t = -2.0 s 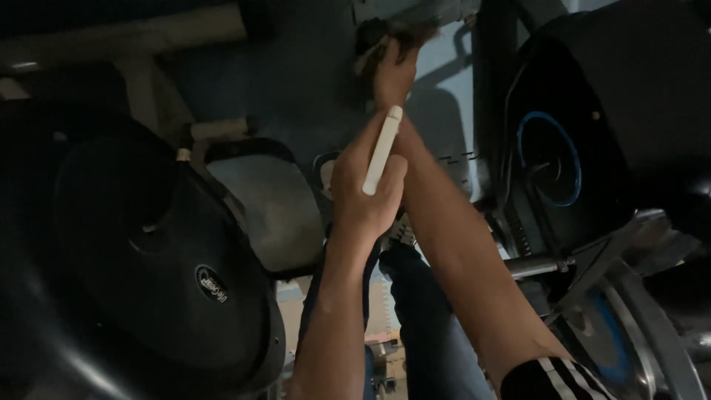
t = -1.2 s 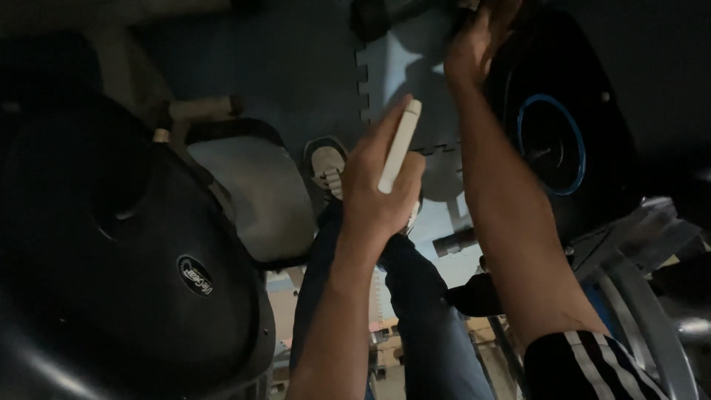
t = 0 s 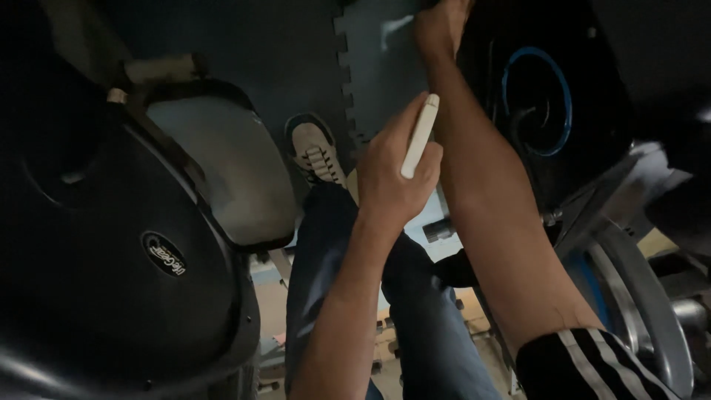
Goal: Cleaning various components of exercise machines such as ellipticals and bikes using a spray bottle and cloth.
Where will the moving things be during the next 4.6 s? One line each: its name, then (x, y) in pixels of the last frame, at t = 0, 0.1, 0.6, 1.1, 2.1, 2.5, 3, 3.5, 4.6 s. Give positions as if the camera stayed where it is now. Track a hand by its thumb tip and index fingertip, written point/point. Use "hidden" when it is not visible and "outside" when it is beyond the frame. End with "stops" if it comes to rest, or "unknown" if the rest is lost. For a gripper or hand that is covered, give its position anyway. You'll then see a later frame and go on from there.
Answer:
spray bottle with white trigger: (411, 150) (413, 159) (417, 222) (412, 226) (453, 319) (456, 367) (435, 391) outside outside
brownish patterned cloth: hidden hidden hidden (514, 59) (578, 187) (601, 225) (502, 287) (500, 286) (562, 291)
left hand: (430, 143)/(420, 93) (430, 152)/(423, 104) (435, 216)/(430, 178) (428, 225)/(423, 188) (498, 309)/(498, 276) (494, 354)/(494, 321) (463, 383)/(454, 349) outside/(490, 386) outside/(539, 390)
right hand: (408, 6)/outside (404, 12)/(408, 6) (442, 105)/(445, 80) (458, 110)/(471, 80) (529, 224)/(531, 209) (548, 240)/(553, 215) (517, 282)/(513, 265) (517, 282)/(512, 265) (533, 305)/(549, 289)

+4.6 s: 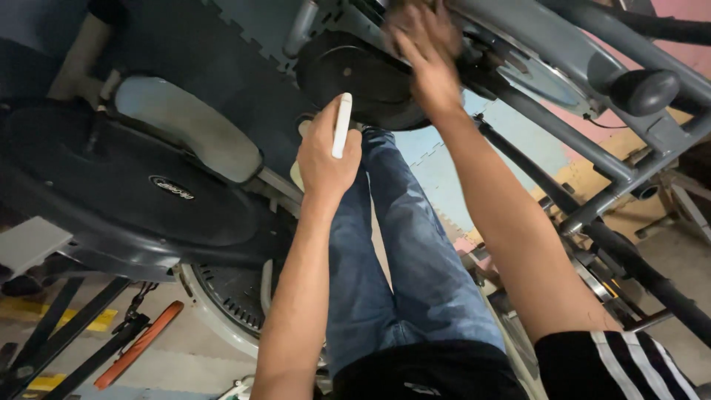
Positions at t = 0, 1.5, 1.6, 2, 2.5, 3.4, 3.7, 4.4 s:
spray bottle with white trigger: (328, 142) (284, 282) (270, 302) outside outside outside outside outside
brownish patterned cloth: (422, 28) (328, 145) (315, 159) (283, 218) (129, 354) outside outside outside
left hand: (349, 130)/(343, 95) (287, 251)/(255, 214) (272, 275)/(235, 240) outside outside outside outside outside
right hand: (420, 65)/(397, 33) (356, 166)/(314, 128) (345, 179)/(298, 141) (298, 221)/(244, 191) (140, 356)/(61, 349) outside outside outside

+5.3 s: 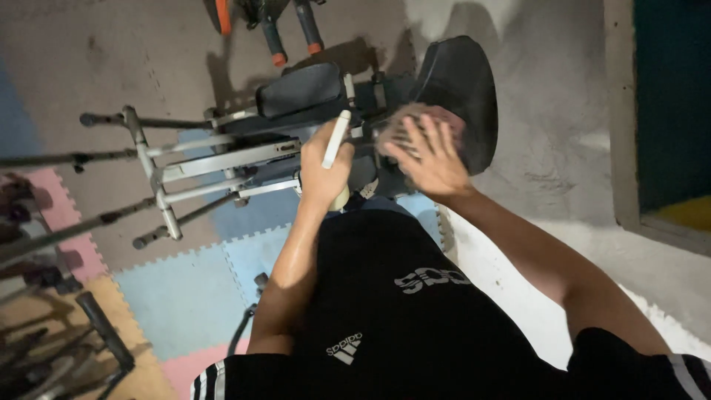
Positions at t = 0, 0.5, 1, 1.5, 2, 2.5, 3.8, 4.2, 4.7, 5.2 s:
spray bottle with white trigger: (337, 161) (380, 153) (398, 132) (403, 132) (405, 138) (404, 145) (392, 197) (388, 197) (374, 212) (342, 230)
brownish patterned cloth: (419, 131) (436, 61) (458, 101) (470, 80) (468, 115) (464, 115) (481, 97) (464, 161) (418, 104) (427, 110)
left hand: (344, 145)/(345, 123) (395, 123)/(392, 77) (411, 97)/(413, 68) (414, 96)/(417, 70) (418, 105)/(422, 78) (417, 113)/(420, 85) (403, 174)/(396, 150) (399, 175)/(393, 155) (383, 191)/(379, 176) (351, 206)/(350, 197)
right hand: (404, 167)/(389, 142) (412, 57)/(423, 50) (420, 110)/(432, 73) (479, 54)/(484, 58) (465, 104)/(497, 81) (448, 119)/(465, 87) (472, 93)/(494, 76) (455, 164)/(480, 137) (402, 112)/(408, 80) (407, 114)/(421, 78)

